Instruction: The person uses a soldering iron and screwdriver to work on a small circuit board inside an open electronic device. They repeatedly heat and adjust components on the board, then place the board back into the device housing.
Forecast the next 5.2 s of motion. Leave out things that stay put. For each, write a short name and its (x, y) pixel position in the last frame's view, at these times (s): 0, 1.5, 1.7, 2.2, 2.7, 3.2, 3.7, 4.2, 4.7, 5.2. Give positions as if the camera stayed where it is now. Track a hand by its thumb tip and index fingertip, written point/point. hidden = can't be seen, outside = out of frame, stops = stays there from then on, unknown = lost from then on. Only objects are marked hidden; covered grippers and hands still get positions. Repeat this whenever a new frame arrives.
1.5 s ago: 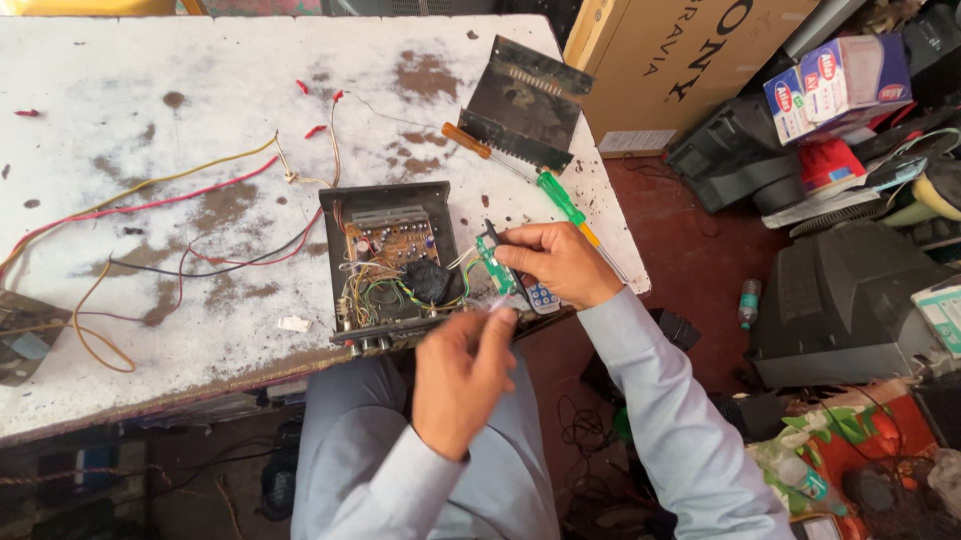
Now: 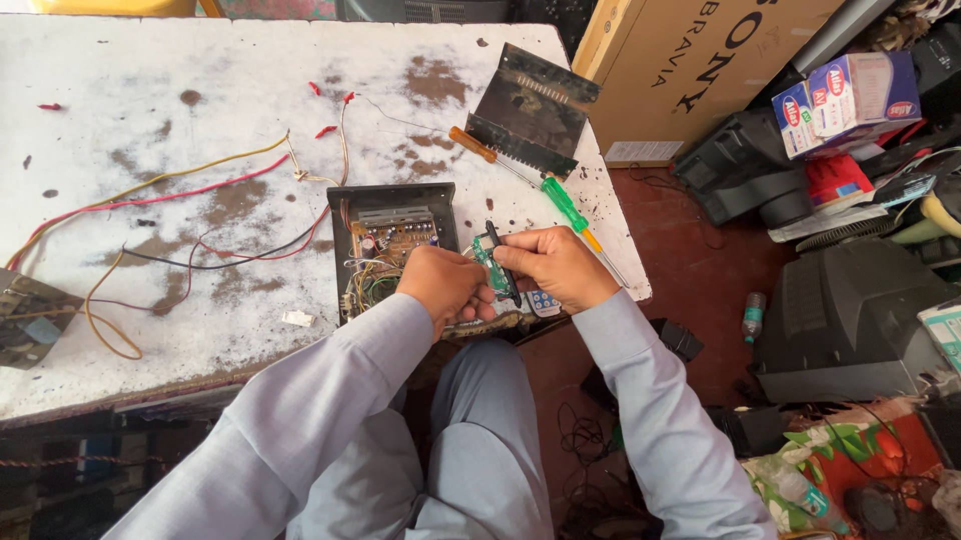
left hand: (486, 271)/(490, 281) (484, 271)/(490, 281) (486, 266)/(488, 282) (491, 287)/(468, 271) (498, 293)/(476, 295) (503, 297)/(479, 291) (489, 300)/(507, 270) (489, 305)/(505, 287) (486, 299)/(482, 295) (490, 307)/(477, 286)
right hand: (499, 254)/(489, 257) (502, 274)/(485, 250) (512, 276)/(498, 248) (527, 281)/(506, 257) (521, 283)/(504, 258) (519, 284)/(504, 260) (524, 277)/(506, 257) stops

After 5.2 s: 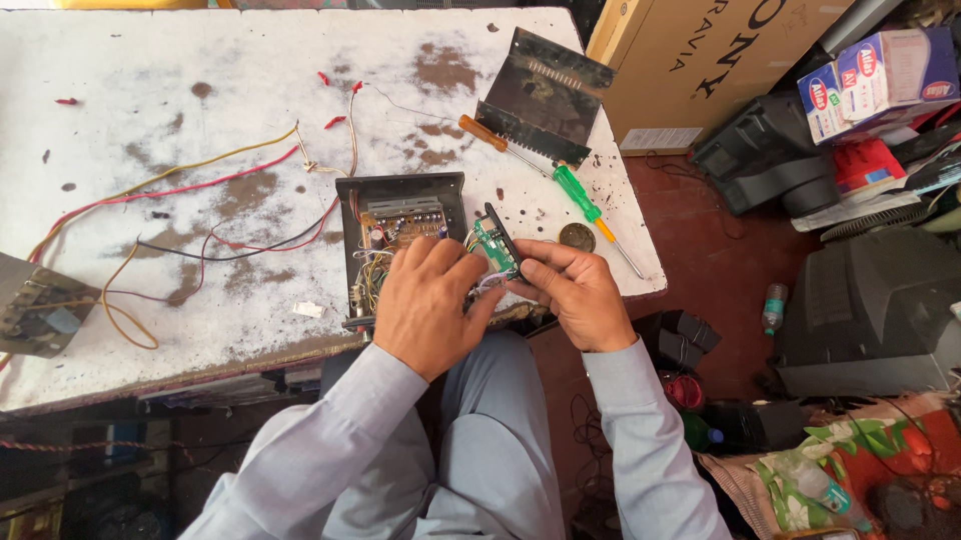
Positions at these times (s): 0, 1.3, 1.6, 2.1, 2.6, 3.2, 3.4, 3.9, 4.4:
yellow soldering iron: hidden outside outside outside (500, 441) (692, 370) (685, 357) (668, 329) (655, 283)
left hand: (496, 293)/(482, 272) outside outside outside (483, 520)/(459, 487) (522, 306)/(518, 288) (528, 296)/(524, 275) (528, 288)/(524, 276) (520, 283)/(517, 272)
right hand: (531, 263)/(513, 245) (538, 253)/(536, 246) (548, 268)/(542, 261) (328, 467)/(325, 455) (488, 472)/(508, 451) (746, 401)/(706, 367) (734, 388)/(695, 357) (708, 355)/(671, 327) (655, 295)/(653, 279)

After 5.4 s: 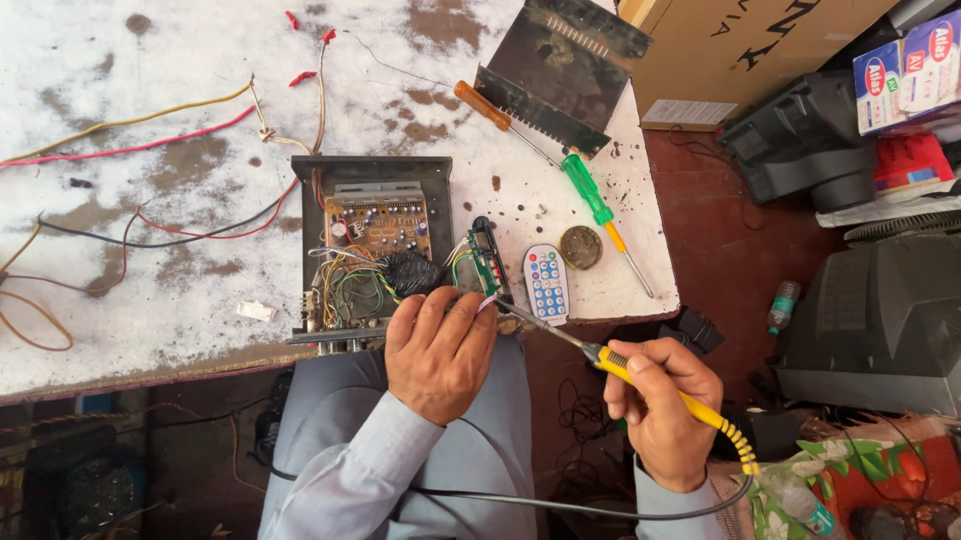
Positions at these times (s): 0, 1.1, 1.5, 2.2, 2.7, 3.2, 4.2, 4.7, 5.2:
black plastic module faceplate: (493, 262) (493, 262) (493, 262) (493, 262) (493, 262) (493, 262) (493, 262) (512, 268) (503, 268)
yellow soldering iron: (619, 364) (630, 328) (649, 359) (658, 408) (443, 437) (71, 464) hidden hidden hidden
left hand: (490, 313)/(488, 300) (484, 322)/(486, 303) (486, 333)/(484, 318) (430, 459)/(420, 453) (172, 518)/(134, 478) outside outside (481, 349)/(477, 333) (493, 302)/(479, 315)
right hand: (641, 359)/(617, 351) (652, 319)/(623, 316) (679, 352)/(650, 346) (689, 415)/(663, 399) (424, 498)/(416, 452) outside (518, 363)/(532, 333) (527, 332)/(532, 321) (524, 334)/(534, 319)

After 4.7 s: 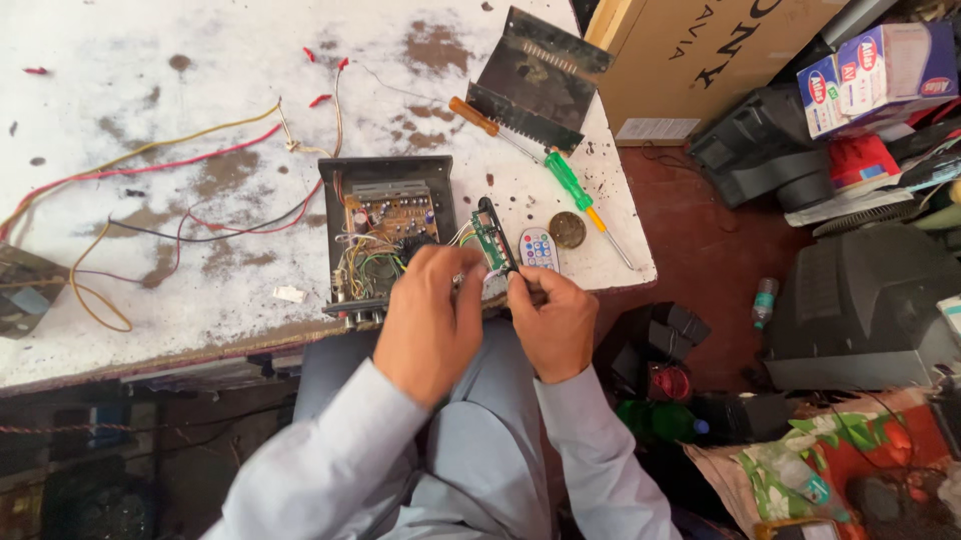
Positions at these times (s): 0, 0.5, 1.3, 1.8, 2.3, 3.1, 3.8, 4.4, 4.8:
black plastic module faceplate: (499, 237) (491, 234) (506, 227) (534, 229) (523, 235) (533, 232) (537, 261) (525, 257) (521, 255)
left hand: (478, 272)/(474, 261) (485, 256)/(474, 271) (478, 259)/(467, 277) (480, 262)/(473, 276) (486, 259)/(459, 258) (351, 325)/(362, 325) (357, 322)/(369, 325) (345, 317)/(378, 322) (353, 315)/(376, 321)
right hand: (514, 277)/(518, 271) (512, 274)/(519, 261) (533, 265)/(538, 257) (556, 262)/(555, 254) (543, 269)/(542, 261) (551, 276)/(547, 275) (553, 305)/(552, 294) (544, 298)/(542, 286) (543, 296)/(543, 283)

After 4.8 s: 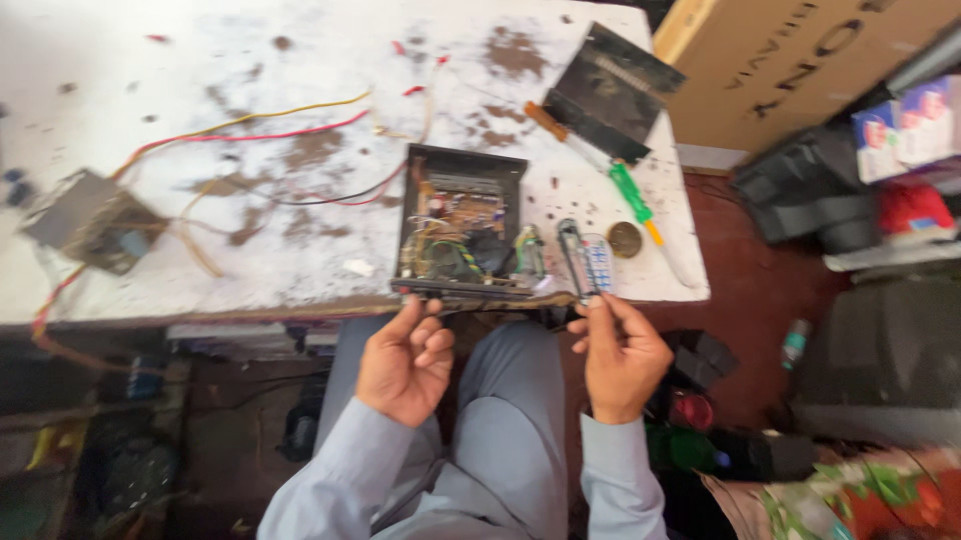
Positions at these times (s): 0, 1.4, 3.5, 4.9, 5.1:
small green circuit board: (530, 253) (530, 253) (546, 235) (568, 249) (569, 249)
black plastic module faceplate: (575, 261) (586, 212) (596, 229) (603, 240) (601, 242)
left hand: (410, 298)/(431, 307) (400, 300)/(429, 311) (546, 250)/(534, 228) (567, 257)/(560, 226) (567, 258)/(560, 228)
right hand: (598, 301)/(598, 289) (606, 241)/(603, 236) (564, 264)/(577, 241) (607, 287)/(613, 267) (605, 288)/(612, 269)

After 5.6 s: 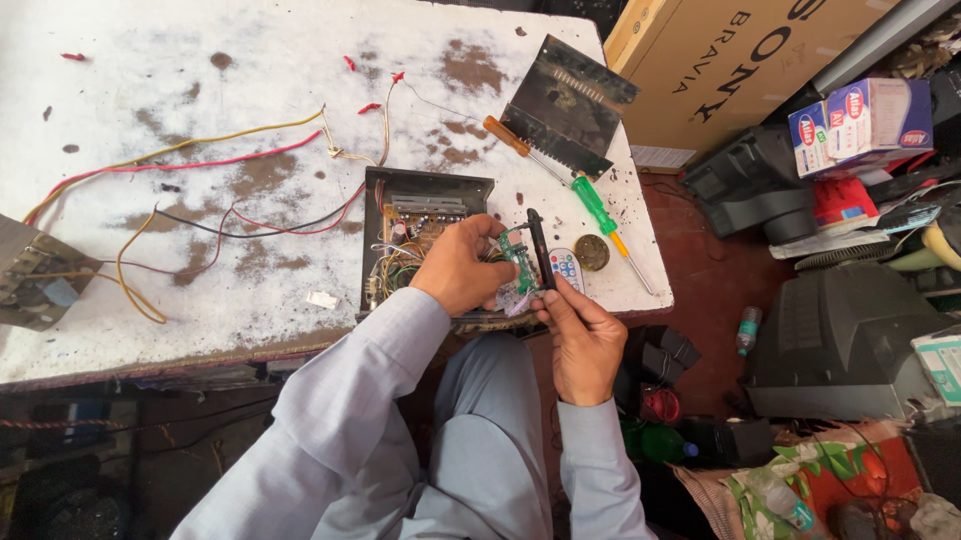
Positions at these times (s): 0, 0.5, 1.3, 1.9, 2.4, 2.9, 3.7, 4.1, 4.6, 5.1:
small green circuit board: (517, 262) (513, 259) (516, 266) (517, 268) (517, 269) (515, 269) (513, 268) (516, 267) (510, 264) (493, 265)
black plastic module faceplate: (541, 252) (533, 252) (533, 258) (538, 259) (536, 262) (535, 262) (525, 264) (527, 264) (516, 261) (495, 259)
left hand: (514, 270)/(506, 241) (513, 270)/(506, 244) (515, 277)/(510, 250) (516, 279)/(511, 253) (515, 280)/(511, 253) (515, 281)/(510, 252) (510, 279)/(505, 239) (512, 277)/(504, 226) (503, 272)/(494, 214) (502, 275)/(482, 220)
right hand: (551, 298)/(555, 275) (543, 296)/(548, 275) (546, 291)/(539, 275) (548, 295)/(542, 283) (547, 294)/(544, 283) (546, 294)/(541, 282) (529, 307)/(531, 281) (519, 304)/(537, 272) (517, 297)/(525, 273) (505, 293)/(503, 274)

